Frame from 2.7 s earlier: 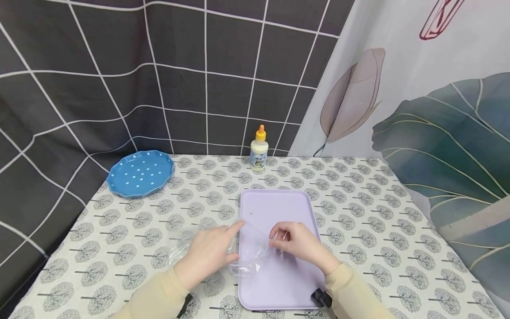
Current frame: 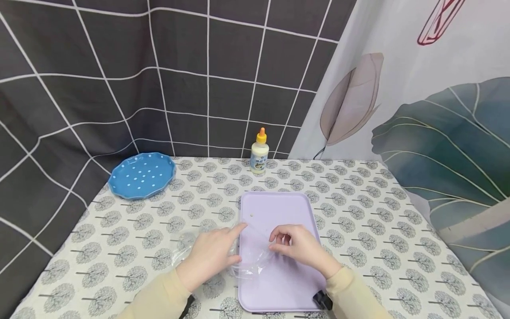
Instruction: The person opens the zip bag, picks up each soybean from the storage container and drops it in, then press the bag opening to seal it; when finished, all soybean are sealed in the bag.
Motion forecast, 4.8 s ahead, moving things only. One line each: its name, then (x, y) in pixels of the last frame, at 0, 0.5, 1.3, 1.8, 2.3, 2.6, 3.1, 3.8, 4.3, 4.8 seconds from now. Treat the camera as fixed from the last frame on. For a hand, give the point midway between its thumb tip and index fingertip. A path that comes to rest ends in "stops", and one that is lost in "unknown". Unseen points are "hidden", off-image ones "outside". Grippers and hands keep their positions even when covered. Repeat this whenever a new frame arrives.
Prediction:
soybean: hidden hidden hidden (278, 248) (277, 249) (279, 247) (275, 241) (266, 240) hidden hidden

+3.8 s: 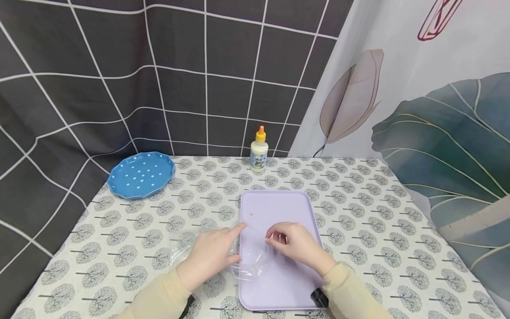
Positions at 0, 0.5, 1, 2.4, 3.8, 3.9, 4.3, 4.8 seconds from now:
soybean: hidden hidden hidden (282, 250) (264, 245) hidden hidden hidden
right hand: (270, 242) (268, 245) (277, 243) (288, 251) (268, 249) (269, 247) (277, 244) (284, 243)

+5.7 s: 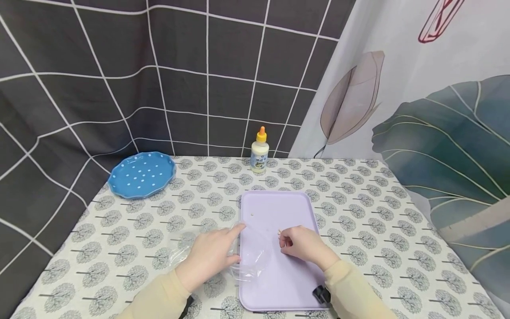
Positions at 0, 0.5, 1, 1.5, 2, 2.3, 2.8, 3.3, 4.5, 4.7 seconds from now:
soybean: hidden hidden hidden hidden hidden hidden (282, 234) (282, 234) (266, 242) hidden
right hand: (286, 251) (280, 245) (271, 247) (272, 245) (281, 239) (286, 237) (288, 236) (285, 237) (269, 245) (270, 245)

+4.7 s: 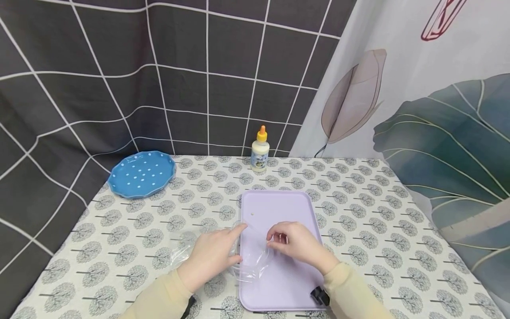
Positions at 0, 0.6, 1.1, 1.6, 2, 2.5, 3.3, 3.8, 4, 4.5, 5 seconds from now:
soybean: hidden hidden (278, 237) (279, 236) (277, 237) (264, 241) hidden hidden hidden hidden hidden
right hand: (270, 245) (281, 236) (284, 237) (284, 237) (280, 239) (268, 244) (280, 236) (288, 234) stops

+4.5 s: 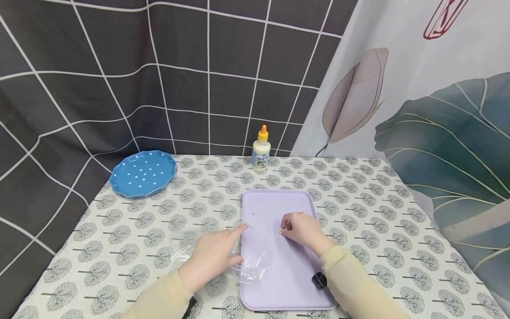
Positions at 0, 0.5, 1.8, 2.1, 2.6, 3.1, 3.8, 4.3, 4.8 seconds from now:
soybean: hidden hidden hidden hidden (281, 232) (281, 232) (277, 232) (265, 242) hidden
right hand: (285, 233) (285, 233) (279, 237) (283, 234) (284, 232) (284, 233) (280, 236) (269, 246) (276, 238)

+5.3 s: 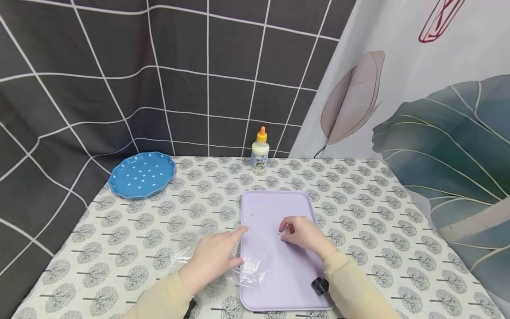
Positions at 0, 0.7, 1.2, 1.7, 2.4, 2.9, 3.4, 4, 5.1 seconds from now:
clear plastic zip bag: (226, 259) (226, 258) (226, 260) (226, 259) (221, 254) (220, 255) stops
soybean: (253, 214) (253, 214) (253, 214) (253, 214) (253, 214) (253, 214) (253, 215) (253, 217) (256, 240)
soybean: (280, 234) (279, 234) (275, 235) (263, 244) hidden hidden hidden hidden hidden
left hand: (247, 246) (247, 247) (247, 247) (247, 247) (241, 242) (239, 242) (240, 243) (240, 243) (236, 238)
right hand: (284, 237) (283, 237) (279, 239) (267, 247) (266, 235) (259, 220) (255, 215) (257, 218) (260, 243)

